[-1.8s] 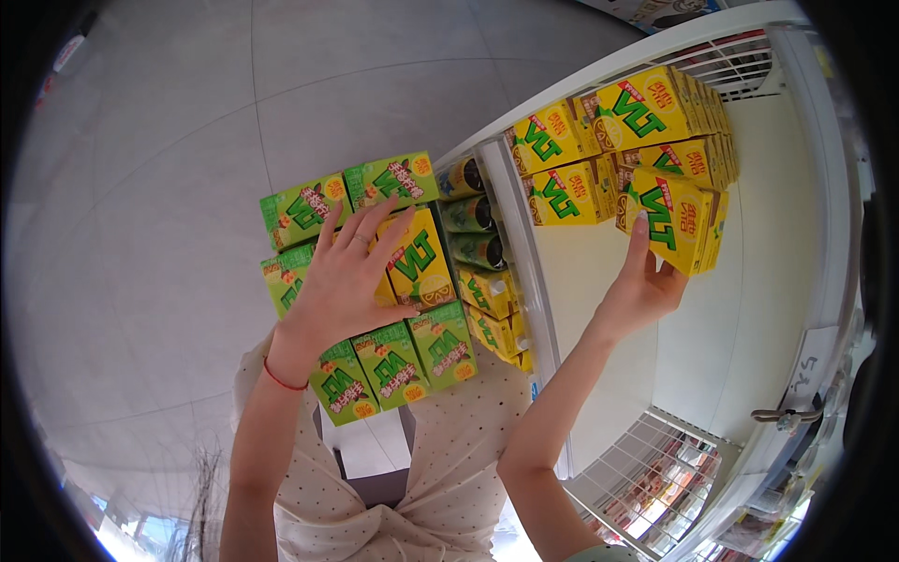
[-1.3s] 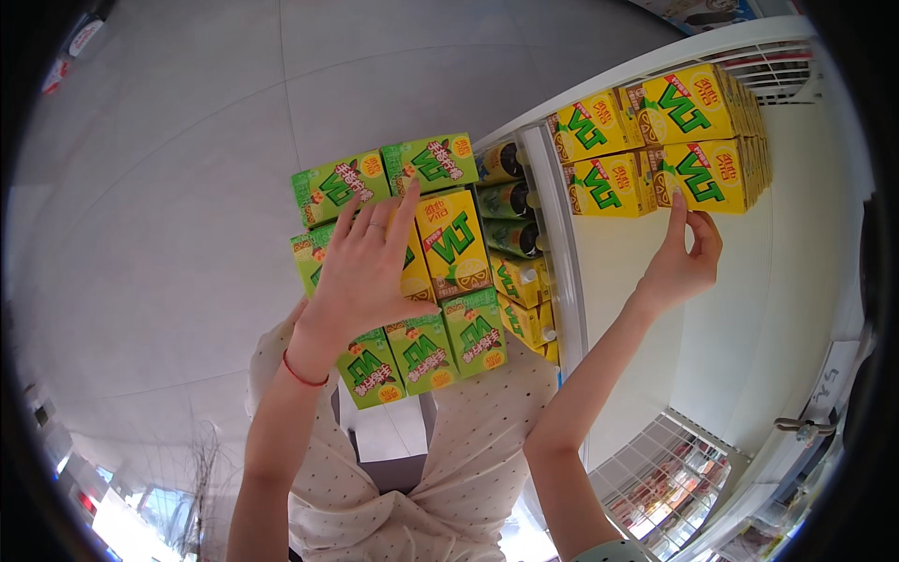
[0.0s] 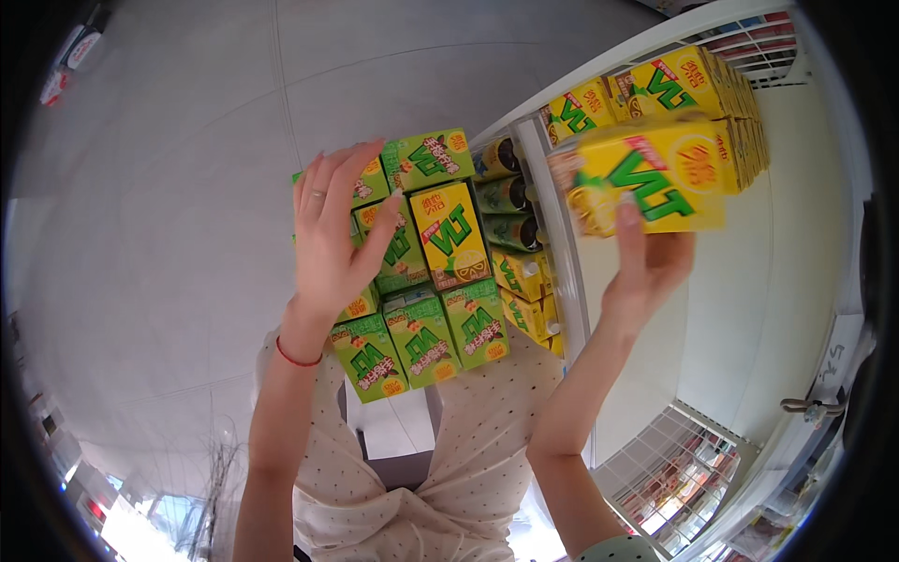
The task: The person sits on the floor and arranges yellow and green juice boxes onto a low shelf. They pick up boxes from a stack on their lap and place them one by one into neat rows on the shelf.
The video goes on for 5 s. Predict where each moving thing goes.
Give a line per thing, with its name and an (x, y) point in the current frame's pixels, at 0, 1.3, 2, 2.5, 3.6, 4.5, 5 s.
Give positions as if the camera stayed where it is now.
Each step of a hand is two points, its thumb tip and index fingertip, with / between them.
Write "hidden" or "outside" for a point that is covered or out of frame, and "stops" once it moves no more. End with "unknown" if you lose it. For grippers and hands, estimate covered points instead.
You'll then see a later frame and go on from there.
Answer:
yellow VLT juice box: (646, 178) (653, 90) stops
yellow VLT juice box: (449, 235) (449, 235) (460, 239) (461, 227) (687, 204) (678, 159) (676, 163)
left hand: (395, 208)/(376, 147) (422, 246)/(440, 199) (429, 255)/(482, 230) (429, 254)/(468, 211) (386, 183)/(377, 126) (631, 187)/(631, 115) (537, 194)/(544, 102)
right hand: (614, 197)/(654, 176) (616, 112)/(635, 141) (604, 119)/(626, 80) (530, 220)/(547, 179) (656, 197)/(697, 199) (646, 187)/(654, 199) (635, 174)/(705, 171)

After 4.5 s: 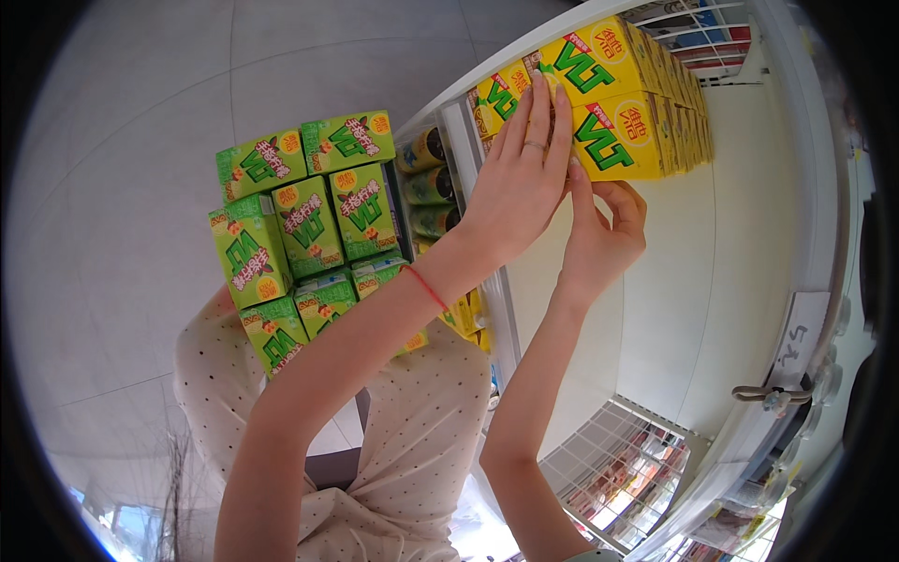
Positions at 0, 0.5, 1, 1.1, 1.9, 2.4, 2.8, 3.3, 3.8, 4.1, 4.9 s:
green VLT juice box: (327, 305) (327, 305) (327, 305) (327, 305) (373, 397) (478, 432) (531, 380) (634, 197) (632, 178) (638, 180) (647, 237)
green VLT juice box: (382, 284) (382, 284) (382, 284) (382, 284) (382, 284) (382, 284) (382, 284) (382, 284) (382, 284) (407, 311) (565, 321)
left hand: (562, 171)/(563, 96) (457, 173)/(468, 76) (284, 266)/(214, 213) (313, 293)/(253, 230) (413, 392)/(331, 307) (446, 410)/(415, 342) (430, 401)/(423, 343) (396, 354)/(398, 275) (384, 347)/(389, 266) (387, 344)/(401, 265) (434, 374)/(444, 294)
right hand: (577, 172)/(586, 184) (565, 156)/(645, 160) (379, 340)/(414, 292) (382, 334)/(415, 287) (397, 388)/(443, 319) (447, 425)/(485, 380) (507, 378)/(550, 346) (624, 207)/(637, 207) (626, 183)/(632, 189) (628, 184)/(632, 193) (575, 318)/(599, 293)

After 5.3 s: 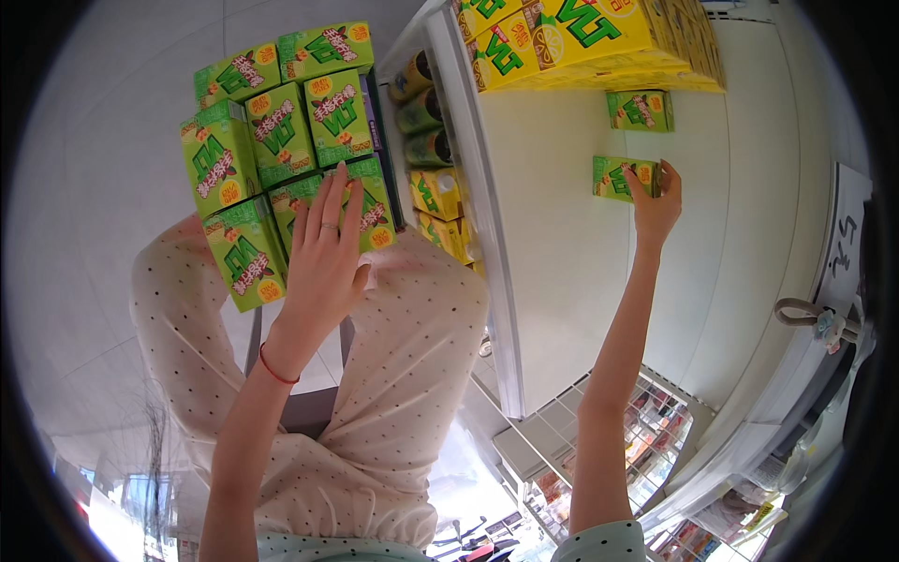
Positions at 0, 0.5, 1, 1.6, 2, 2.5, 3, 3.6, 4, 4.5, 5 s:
green VLT juice box: (625, 178) (639, 146) (641, 150) (648, 157) stops
green VLT juice box: (365, 208) (365, 208) (369, 208) (443, 273) (591, 210) (603, 179) (622, 112) stops
green VLT juice box: (246, 256) (246, 256) (246, 256) (246, 256) (246, 256) (244, 242) (244, 244) (254, 292) (371, 310) (514, 265) (620, 174)
left hand: (360, 259)/(357, 184) (357, 246)/(352, 167) (367, 243)/(371, 152) (445, 322)/(439, 199) (295, 258)/(233, 185) (279, 261)/(197, 220) (280, 264)/(199, 220) (294, 308)/(216, 248) (367, 330)/(365, 279) (409, 323)/(380, 278) (239, 217)/(182, 143)
right hand: (625, 174)/(655, 170) (629, 152)/(643, 165) (629, 152)/(635, 164) (448, 289)/(463, 237) (593, 206)/(625, 189) (585, 175)/(594, 186) (602, 112)/(606, 123) (612, 183)/(610, 169) (374, 363)/(400, 280) (509, 284)/(540, 266) (611, 175)/(626, 178)

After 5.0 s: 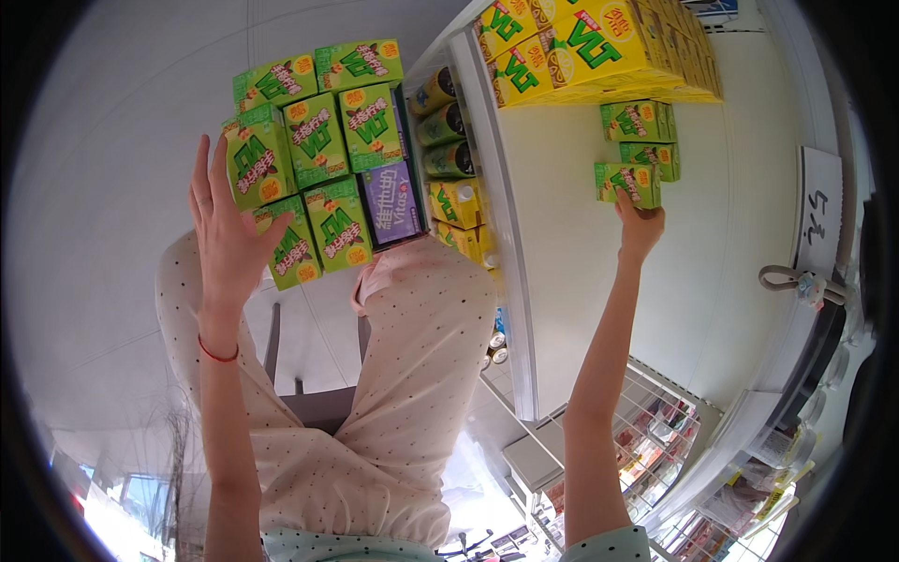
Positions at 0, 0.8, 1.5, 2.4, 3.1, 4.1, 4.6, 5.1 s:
green VLT juice box: (627, 184) (632, 160) (649, 165) (649, 165) hidden hidden hidden hidden
green VLT juice box: (258, 157) (262, 155) (271, 155) (612, 174) (615, 120) stops
green VLT juice box: (291, 246) (291, 246) (291, 246) (291, 246) (287, 246) (462, 312) (615, 185) (618, 162)
left hand: (273, 215)/(224, 140) (264, 201)/(253, 105) (276, 203)/(239, 109) (311, 288)/(277, 214) (291, 275)/(260, 207) (471, 366)/(425, 276) (330, 281)/(302, 216) (340, 263)/(316, 187)
right hand: (619, 186)/(633, 188) (609, 157)/(613, 181) (630, 184)/(642, 191) (604, 177)/(619, 172) (602, 120)/(601, 142) (441, 314)/(478, 280) (606, 195)/(612, 191) (611, 168)/(611, 175)

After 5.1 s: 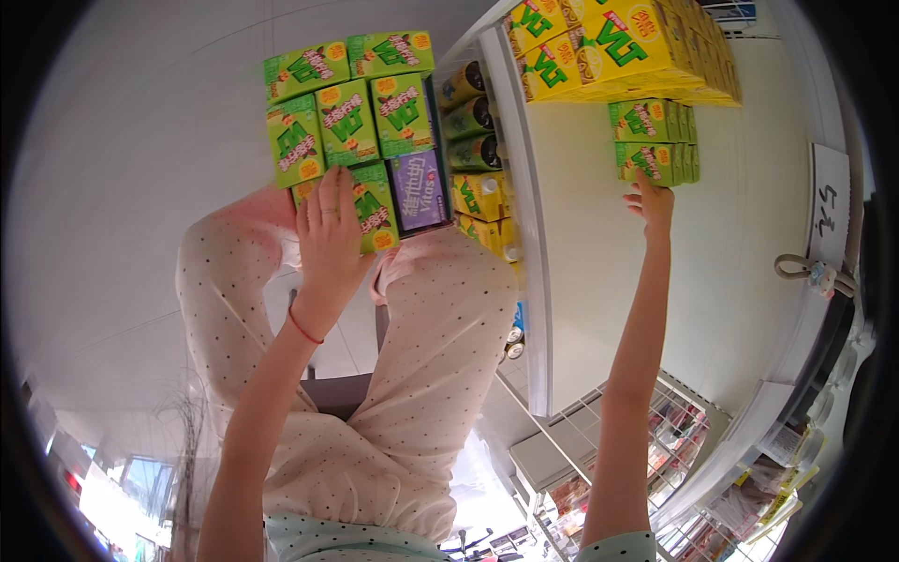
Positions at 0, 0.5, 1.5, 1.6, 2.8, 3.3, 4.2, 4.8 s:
green VLT juice box: (369, 209) (373, 209) (620, 229) (621, 223) (626, 123) stops
green VLT juice box: (295, 140) (295, 140) (295, 140) (295, 140) (301, 136) (294, 144) (532, 272) (625, 190)
left hand: (367, 247)/(349, 170) (364, 241)/(348, 173) (408, 230)/(373, 145) (386, 219)/(351, 135) (329, 184)/(296, 108) (330, 178)/(260, 129) (496, 316)/(468, 231) (353, 155)/(311, 107)
right hand: (636, 169)/(636, 176) (602, 199)/(604, 201) (605, 235)/(622, 228) (608, 229)/(624, 223) (609, 145)/(612, 163) (491, 223)/(493, 211) (509, 285)/(552, 244) (608, 194)/(614, 202)

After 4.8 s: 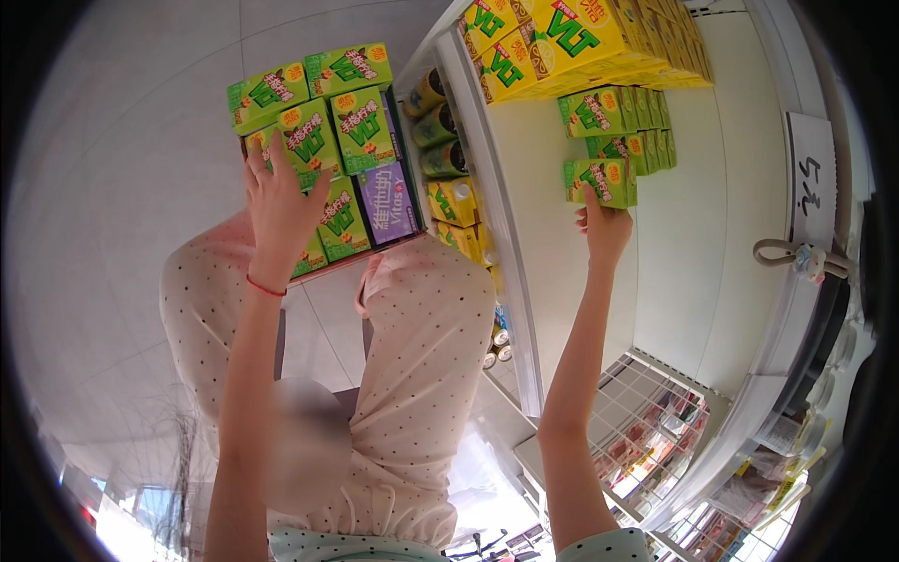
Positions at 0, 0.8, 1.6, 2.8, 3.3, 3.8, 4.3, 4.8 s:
green VLT juice box: (598, 183) (605, 158) stops
green VLT juice box: (309, 142) (311, 139) (461, 246) (575, 117) stops
green VLT juice box: (268, 96) (268, 96) (268, 96) (268, 96) (268, 96) (268, 96) (282, 91) (372, 247)
left hand: (320, 174)/(274, 130) (336, 159)/(284, 124) (450, 292)/(445, 204) (354, 234)/(330, 180) (364, 234)/(343, 182) (321, 210)/(300, 159) (271, 122)/(270, 72) (394, 279)/(338, 236)
right hand: (582, 189)/(590, 196) (595, 160)/(592, 170) (480, 231)/(496, 226) (554, 121)/(561, 148) (550, 117)/(565, 148) (552, 114)/(558, 152) (550, 121)/(552, 158) (375, 318)/(399, 249)

